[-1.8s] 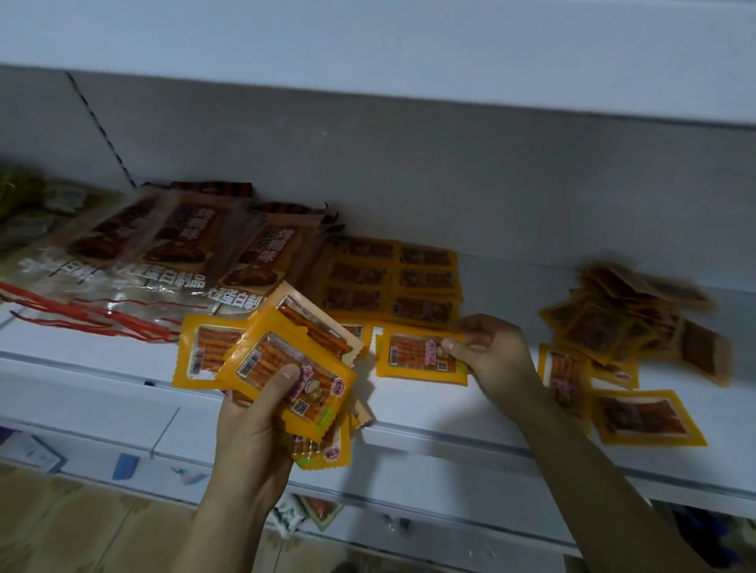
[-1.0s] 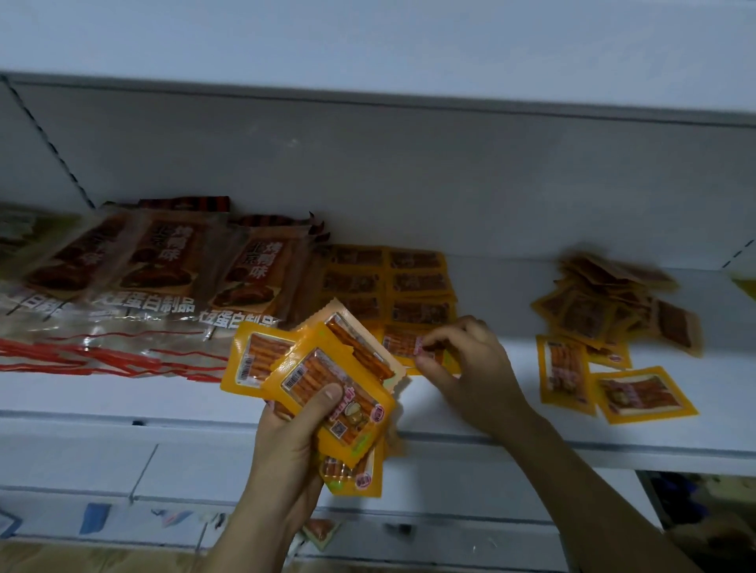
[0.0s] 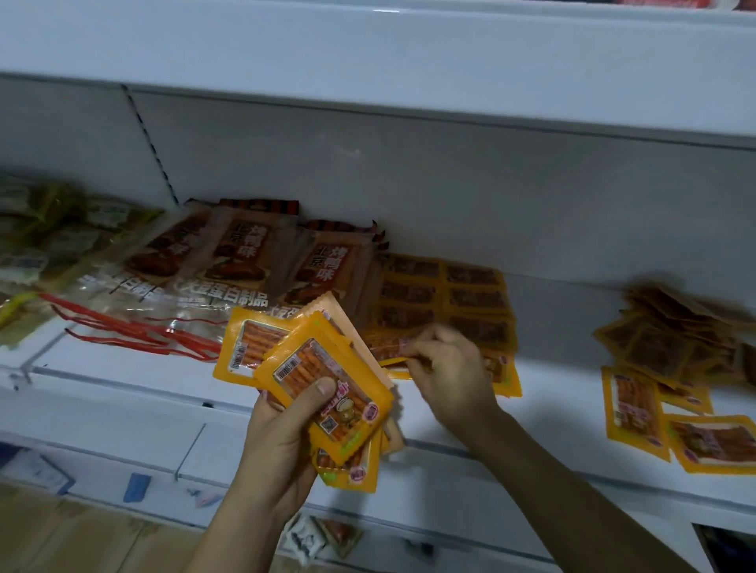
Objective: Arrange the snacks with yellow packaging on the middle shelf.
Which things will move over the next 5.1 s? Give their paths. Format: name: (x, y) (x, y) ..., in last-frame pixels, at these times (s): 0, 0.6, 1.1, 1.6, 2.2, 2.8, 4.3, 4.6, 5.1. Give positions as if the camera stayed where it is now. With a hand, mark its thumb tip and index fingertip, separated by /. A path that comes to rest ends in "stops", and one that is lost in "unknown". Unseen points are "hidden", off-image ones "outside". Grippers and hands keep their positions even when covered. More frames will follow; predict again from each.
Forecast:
bunch of yellow snack packets: (317, 388) (376, 375) (416, 351) (418, 347) (428, 357) (389, 366) (432, 368) (469, 364) (443, 371)
yellow snack packet: (396, 348) hidden hidden hidden (378, 352) stops
yellow snack packet: (324, 388) (396, 369) (501, 273) (473, 265) (478, 264) hidden hidden hidden hidden
yellow snack packet: hidden hidden (425, 346) (429, 346) (447, 357) (457, 263) (475, 272) stops
yellow snack packet: hidden hidden hidden hidden hidden hidden (494, 354) (513, 356) (554, 318)
yellow snack packet: hidden hidden hidden hidden hidden (370, 327) (422, 327) (459, 321) (425, 334)
left hand: (333, 384)/(328, 351) (405, 370)/(400, 345) (432, 339)/(419, 318) (435, 339)/(419, 314) (453, 345)/(458, 327) (402, 346)/(397, 330) (450, 358)/(444, 339) (487, 352)/(480, 332) (458, 356)/(446, 339)
right hand: (412, 361)/(406, 356) (403, 393)/(419, 349) (524, 285)/(516, 267) (481, 263)/(510, 254) (447, 364)/(435, 297) (473, 257)/(478, 239) (501, 313)/(478, 297) (492, 304)/(493, 297) (572, 281)/(564, 297)

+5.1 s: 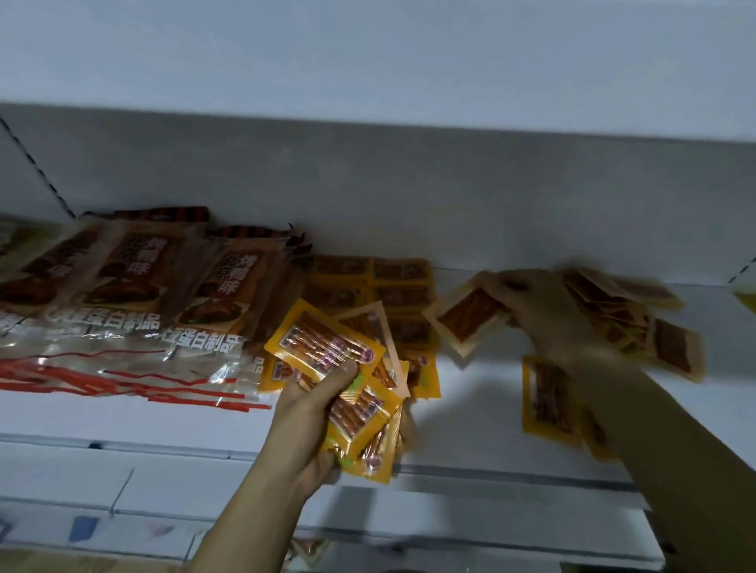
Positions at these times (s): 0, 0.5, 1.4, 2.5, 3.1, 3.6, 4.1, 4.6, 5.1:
bunch of yellow snack packets: (345, 384) (349, 387) (361, 422) (302, 417) (320, 414) (349, 415) (347, 425) (355, 400) (322, 406)
yellow snack packet: (470, 313) (431, 282) (339, 266) stops
yellow snack packet: (324, 346) (327, 351) (352, 357) (337, 284) (333, 291) stops
yellow snack packet: hidden hidden hidden hidden hidden (419, 307) (404, 293) stops
yellow snack packet: hidden hidden hidden hidden hidden hidden hidden (395, 404) (367, 367)
left hand: (358, 366)/(350, 348) (361, 370)/(352, 352) (383, 390)/(372, 363) (314, 388)/(322, 367) (322, 384)/(335, 367) (350, 377)/(360, 363) (346, 384)/(354, 370) (360, 376)/(367, 355) (326, 379)/(340, 363)
right hand: (480, 275)/(475, 292) (456, 294)/(453, 281) (356, 329)/(343, 298) (355, 285)/(369, 263) (357, 347)/(333, 334) (435, 304)/(434, 302) (438, 289)/(447, 295) (408, 370)/(368, 362) (389, 336)/(373, 338)

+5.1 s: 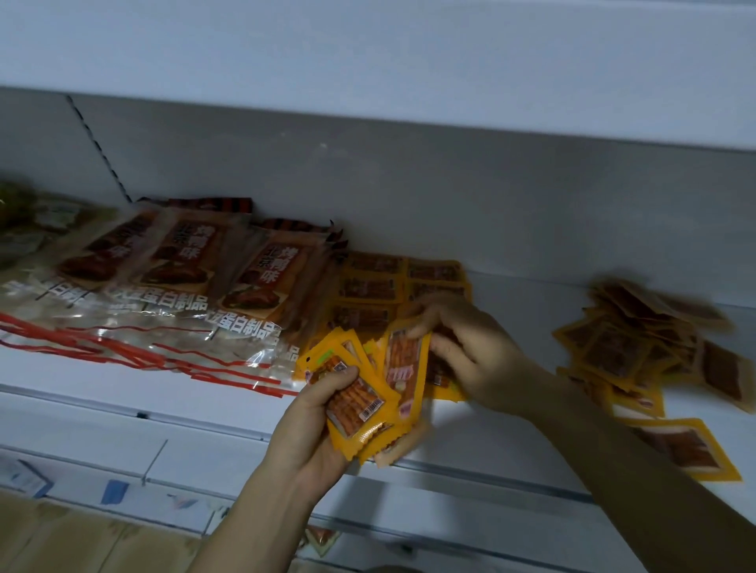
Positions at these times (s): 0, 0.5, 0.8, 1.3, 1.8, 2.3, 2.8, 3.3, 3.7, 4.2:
bunch of yellow snack packets: (357, 398) (330, 411) (318, 408) (348, 401) (339, 392) (331, 402) (337, 399) (281, 426) (287, 414) (355, 391)
yellow snack packet: (404, 364) (383, 300) (358, 310) stops
yellow snack packet: hidden hidden hidden (410, 386) (437, 376) (425, 359) (434, 367) stops
yellow snack packet: hidden hidden hidden hidden hidden hidden (402, 435) (363, 339) (354, 352) (335, 348)
left hand: (363, 372)/(376, 358) (333, 388)/(348, 369) (320, 385)/(338, 366) (343, 373)/(372, 361) (340, 366)/(369, 346) (332, 377)/(348, 351) (343, 364)/(356, 352) (290, 408)/(312, 369) (284, 401)/(305, 373) (392, 383)/(402, 368)
right hand: (427, 335)/(411, 336) (409, 307)/(402, 299) (376, 320)/(371, 314) (384, 360)/(374, 354) (447, 393)/(429, 364) (446, 378)/(433, 367) (397, 408)/(383, 431) (385, 325)/(387, 311) (369, 335)/(388, 314) (391, 414)/(412, 387)

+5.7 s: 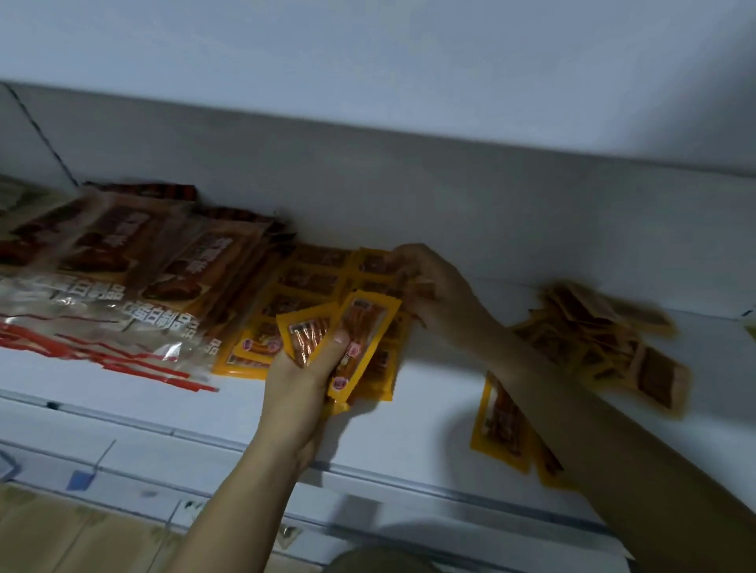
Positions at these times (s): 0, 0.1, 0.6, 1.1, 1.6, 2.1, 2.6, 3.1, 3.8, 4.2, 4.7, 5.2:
yellow snack packet: (358, 343) (364, 342) (386, 295) (377, 293) stops
yellow snack packet: (307, 337) (317, 331) (278, 350) (253, 385) (326, 357) (374, 324) (367, 321) stops
yellow snack packet: (504, 423) (504, 423) (504, 423) (504, 423) (504, 423) (504, 423) (504, 423) (555, 392) hidden hidden hidden hidden
yellow snack packet: (555, 463) (555, 463) (555, 463) (555, 463) (555, 463) (555, 463) (555, 463) (619, 407) hidden hidden hidden hidden
pile of yellow snack packets: (587, 333) (587, 333) (587, 333) (587, 333) (587, 333) (587, 333) (587, 333) (587, 333) (557, 351) (532, 342) stops
bunch of yellow snack packets: hidden hidden hidden hidden hidden hidden hidden hidden hidden hidden (611, 286) (540, 389)
left hand: (346, 334)/(348, 322) (354, 332)/(359, 320) (289, 334)/(296, 342) (247, 386)/(268, 359) (294, 365)/(297, 350) (279, 343)/(287, 343) (407, 414)/(423, 406) (554, 380)/(556, 354) (607, 407)/(551, 302) (586, 370)/(528, 302) (539, 324)/(531, 316) (510, 363)/(552, 367)
right hand: (393, 295)/(387, 273) (382, 332)/(369, 295) (406, 301)/(422, 290) (397, 285)/(421, 281) (350, 354)/(345, 339) (392, 324)/(400, 350) (529, 406)/(542, 427) (578, 394)/(594, 367) (585, 386)/(602, 290) (567, 343)/(538, 287) (614, 311)/(609, 269) (552, 445)/(512, 399)

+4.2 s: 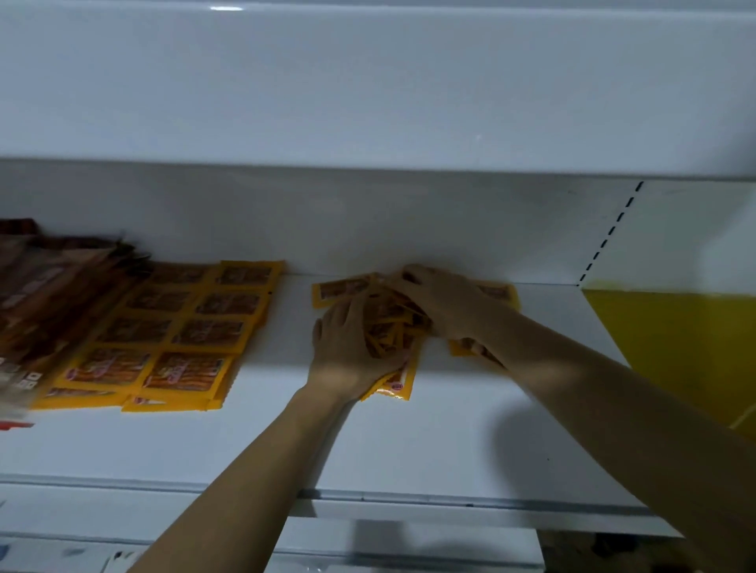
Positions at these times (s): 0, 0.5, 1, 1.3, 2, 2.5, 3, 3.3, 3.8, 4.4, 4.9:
bunch of yellow snack packets: hidden (427, 267) (315, 373) (239, 382) (66, 391) (2, 383) outside outside (10, 408) (27, 390) (20, 407)
yellow snack packet: hidden hidden (357, 330) (276, 329) (176, 305) (185, 259) (181, 272) stops
yellow snack packet: hidden hidden hidden hidden (108, 375) (52, 368) (25, 382) (46, 358) (167, 286) (157, 296) (157, 296)
yellow snack packet: hidden hidden hidden hidden hidden hidden hidden hidden hidden (96, 376) (158, 294)
left hand: (410, 350)/(368, 292) (369, 312)/(371, 306) (292, 353)/(323, 350) (230, 378)/(251, 363) (67, 375)/(94, 346) (4, 369)/(39, 349) outside/(19, 355) outside/(38, 336) (2, 382)/(77, 366) (18, 369)/(62, 349) (33, 379)/(64, 364)
right hand: (416, 327)/(384, 278) (437, 291)/(419, 252) (335, 425)/(276, 386) (266, 438)/(223, 388) (182, 321)/(174, 316) (189, 258)/(209, 253) (196, 258)/(213, 250) (61, 280)/(103, 304) (173, 280)/(185, 277) (139, 286)/(154, 310) (150, 289)/(142, 287)

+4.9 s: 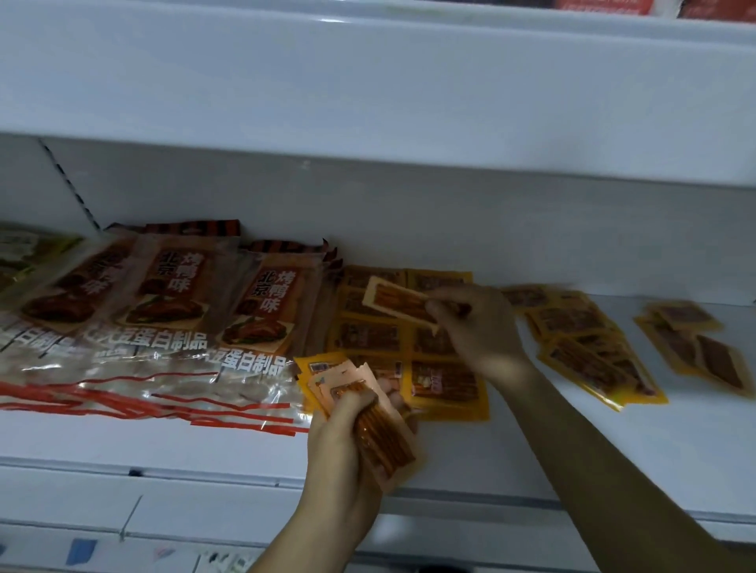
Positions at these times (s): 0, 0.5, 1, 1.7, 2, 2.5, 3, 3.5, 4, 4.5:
pile of yellow snack packets: (587, 345) (587, 345) (587, 345) (587, 345) (587, 345) (587, 345) (572, 340) (571, 336) (624, 347) (638, 347)
bunch of yellow snack packets: (364, 416) (365, 425) (402, 454) (397, 493) (356, 489) (364, 487) (525, 455) (587, 442) (585, 395) (592, 361)
yellow snack packet: (404, 302) (365, 333) stops
yellow snack packet: hidden (385, 411) (499, 350) (454, 375) stops
yellow snack packet: hidden hidden hidden (420, 472) (416, 385) (362, 368) stops
yellow snack packet: (523, 297) (523, 297) (523, 297) (523, 297) (523, 297) (523, 297) (523, 297) (509, 299) (560, 311) (608, 353)
left hand: (381, 389)/(384, 373) (375, 398)/(376, 383) (411, 416)/(429, 413) (419, 470)/(399, 445) (381, 437)/(382, 431) (384, 472)/(403, 435) (553, 441)/(554, 408) (602, 408)/(608, 405) (592, 375)/(583, 362) (606, 342)/(601, 334)
right hand: (430, 300)/(418, 297) (387, 340)/(378, 338) (513, 357)/(517, 352) (471, 435)/(461, 418) (443, 396)/(432, 393) (380, 390)/(375, 367) (555, 369)/(585, 313) (523, 321)/(512, 285) (588, 318)/(566, 301) (616, 367)/(605, 343)

